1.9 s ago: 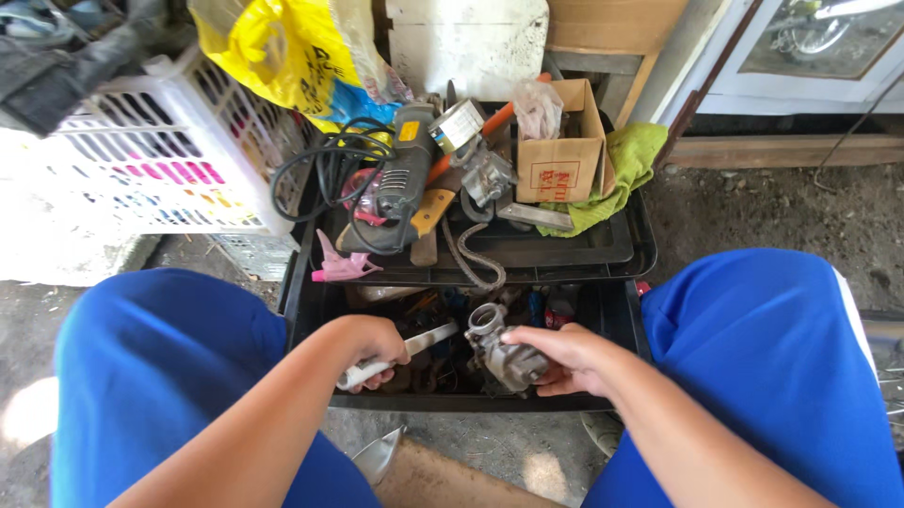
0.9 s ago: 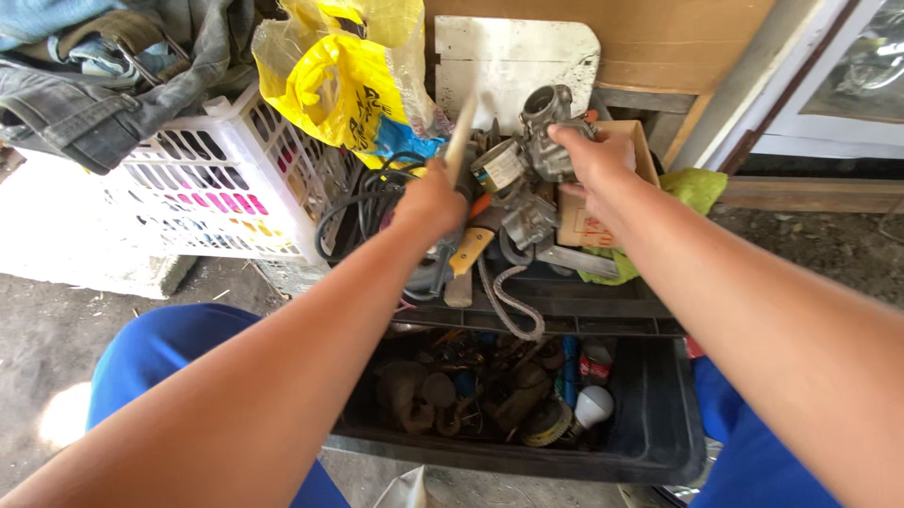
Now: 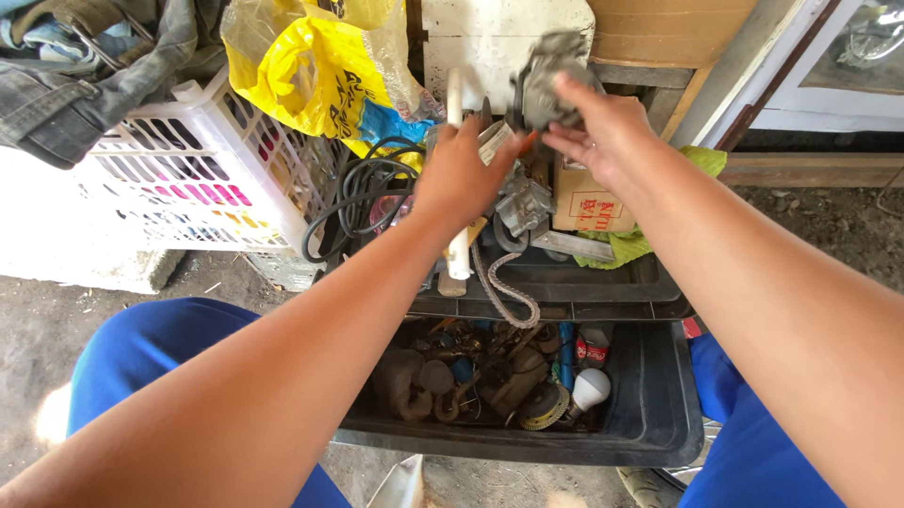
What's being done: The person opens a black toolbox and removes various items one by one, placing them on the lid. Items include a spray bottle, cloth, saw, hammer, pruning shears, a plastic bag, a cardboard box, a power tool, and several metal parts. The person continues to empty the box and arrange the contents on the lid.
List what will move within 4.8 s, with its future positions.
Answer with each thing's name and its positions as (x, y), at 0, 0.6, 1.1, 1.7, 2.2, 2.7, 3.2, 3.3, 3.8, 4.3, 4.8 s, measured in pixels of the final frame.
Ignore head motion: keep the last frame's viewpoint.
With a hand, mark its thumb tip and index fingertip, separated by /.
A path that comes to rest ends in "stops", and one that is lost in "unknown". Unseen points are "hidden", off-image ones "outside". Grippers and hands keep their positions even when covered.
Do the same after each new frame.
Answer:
white plastic pipe: (456, 172) (481, 177) stops
metal carburetor: (554, 82) (520, 42) (555, 116) (542, 127) stops
grey cylindrical metal housing: (517, 381) (517, 381) (517, 381) (517, 381) (517, 381) (509, 399) (503, 395) (505, 388) (517, 370) (536, 341) (605, 295)
left hand: (520, 142)/(479, 118) (539, 47)/(493, 18) (551, 146)/(551, 104) (507, 338)/(511, 334) (481, 369)/(472, 357) (482, 387)/(488, 391) (480, 391)/(482, 396) (481, 382)/(482, 385) (491, 351)/(487, 354) (499, 333)/(495, 303) (594, 367)/(572, 230)
right hand: (555, 80)/(559, 95) (576, 161)/(595, 143) (619, 227)/(631, 213) (600, 300)/(594, 302) (532, 385)/(537, 381) (536, 367)/(545, 362) (530, 376)/(532, 382) (532, 375)/(536, 364) (555, 362)/(554, 354) (583, 309)/(545, 335) (615, 286)/(554, 304)

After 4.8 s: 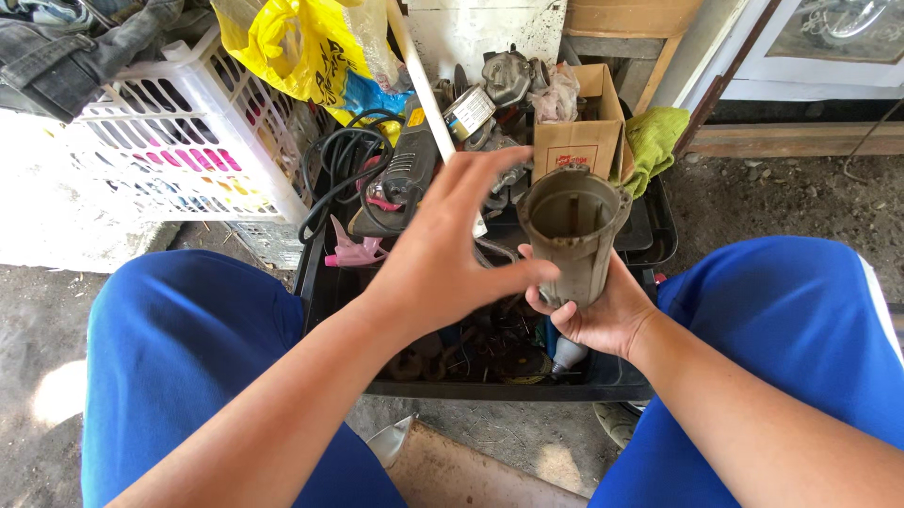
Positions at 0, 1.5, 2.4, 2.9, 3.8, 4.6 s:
grey cylindrical metal housing: (572, 237) (389, 138) (374, 128) stops
left hand: (553, 276)/(527, 147) (410, 182)/(420, 140) (428, 348)/(433, 302) (411, 340)/(414, 301) (371, 254)/(375, 260) (361, 235)/(375, 236)
right hand: (581, 227)/(525, 247) (592, 253)/(572, 266) (581, 295)/(570, 304) (527, 342)/(545, 308) (608, 241)/(598, 269) (604, 242)/(591, 244)

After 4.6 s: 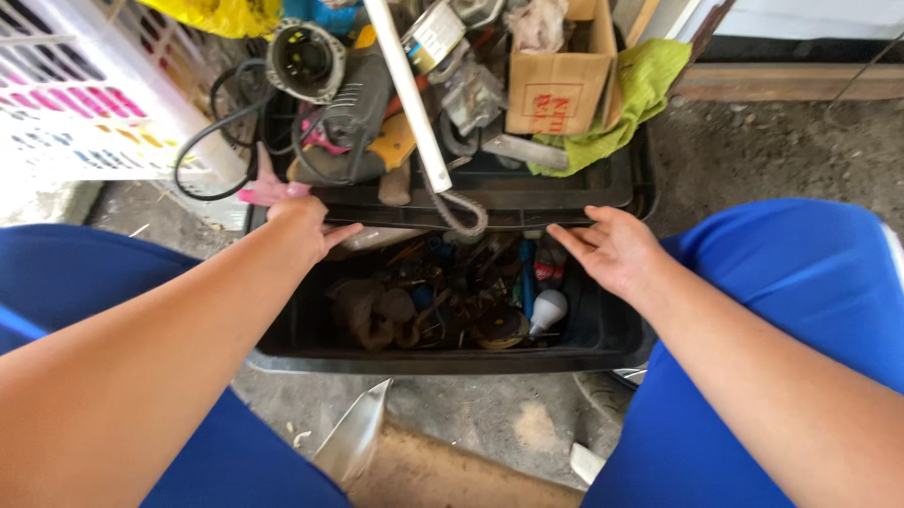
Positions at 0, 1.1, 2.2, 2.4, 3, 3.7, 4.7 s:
yellow-rimmed grinding discs: (499, 327) (499, 327) (489, 336) (491, 341) (516, 305) (520, 257) (537, 64)
rusty brown cutting disc: hidden hidden hidden hidden hidden (415, 324) (539, 57)
left hand: (305, 204)/(323, 204) (370, 308)/(367, 296) (434, 358)/(445, 356) (436, 374)/(438, 372) (456, 355)/(430, 341) (426, 313)/(422, 298) (510, 48)/outside
right hand: (586, 210)/(571, 211) (519, 294)/(521, 298) (500, 333)/(505, 345) (502, 340)/(511, 348) (522, 303)/(531, 302) (544, 256)/(546, 249) (629, 178)/(600, 193)

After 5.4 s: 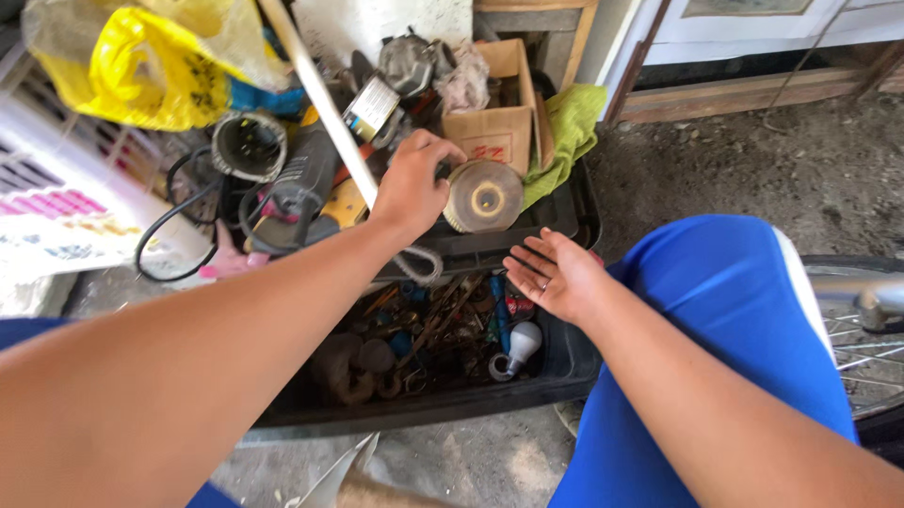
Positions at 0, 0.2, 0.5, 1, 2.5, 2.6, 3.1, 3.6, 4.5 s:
brass valve with pipe fitting: hidden hidden hidden hidden hidden hidden (404, 321) (357, 336) (376, 350)
left hand: (443, 183)/(459, 161) (406, 242)/(412, 230) (381, 373)/(390, 354) (372, 362)/(375, 330) (402, 330)/(409, 300) (408, 337)/(412, 310) (398, 337)/(393, 306) (344, 357)/(345, 364) (383, 336)/(380, 351)
right hand: (546, 233)/(526, 242) (535, 240)/(517, 250) (518, 255)/(506, 267) (470, 296)/(460, 308) (423, 314)/(424, 313) (427, 321)/(430, 322) (426, 327)/(431, 326) (467, 309)/(471, 313) (449, 282)/(454, 285)

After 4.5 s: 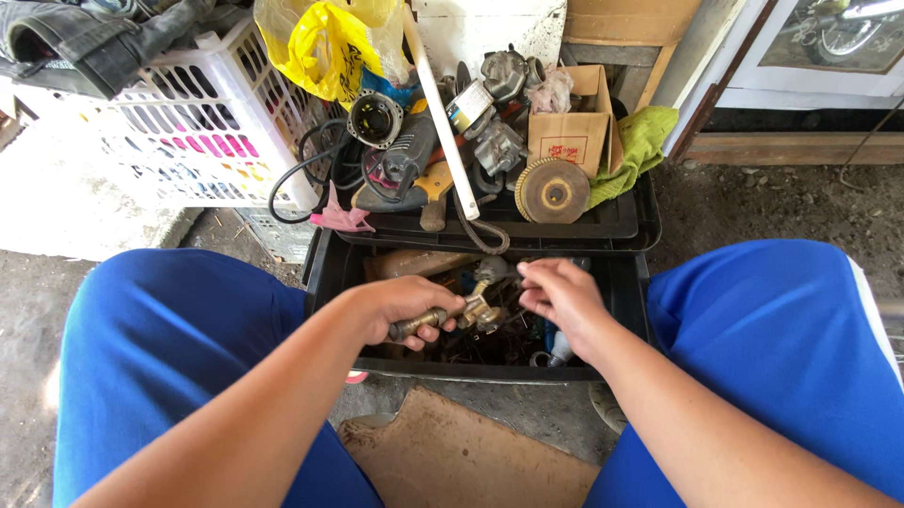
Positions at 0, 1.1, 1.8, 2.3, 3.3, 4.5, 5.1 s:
brass valve with pipe fitting: (452, 313) (440, 233) (517, 111) (525, 140) stops
rusty metal turnbuckle: (478, 306) (478, 306) (478, 306) (478, 306) (478, 306) (496, 315) (491, 306)
left hand: (461, 301)/(455, 315) (446, 226)/(445, 225) (520, 164)/(520, 105) (511, 202)/(502, 140) (435, 337)/(428, 331) (484, 349)/(488, 352) (491, 341)/(486, 335)
right hand: (524, 265)/(527, 270) (543, 293)/(549, 296) (558, 280)/(557, 283) (548, 286)/(555, 288) (495, 320)/(499, 326) (523, 314)/(525, 322) (523, 311)/(525, 321)

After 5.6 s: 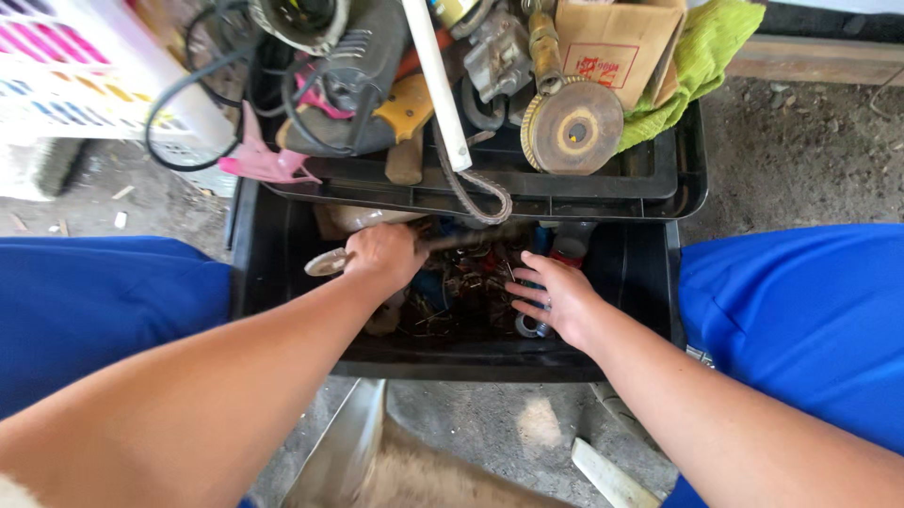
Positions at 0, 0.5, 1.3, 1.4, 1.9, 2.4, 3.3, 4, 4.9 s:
rusty metal turnbuckle: (424, 246) (429, 251) (405, 253) (406, 262) (410, 198) (431, 142) outside outside outside
left hand: (428, 253)/(406, 249) (424, 259)/(402, 224) (379, 251)/(346, 260) (370, 250)/(337, 259) (394, 166)/(372, 185) outside (484, 27)/(471, 66) outside/(448, 28) (434, 74)/(387, 28)
right hand: (526, 257)/(524, 261) (589, 251)/(574, 262) (558, 285)/(536, 276) (617, 227)/(599, 230) (519, 303)/(525, 269) (532, 271)/(525, 324) (518, 1)/(484, 45) (580, 158)/(517, 172) (502, 308)/(493, 314)

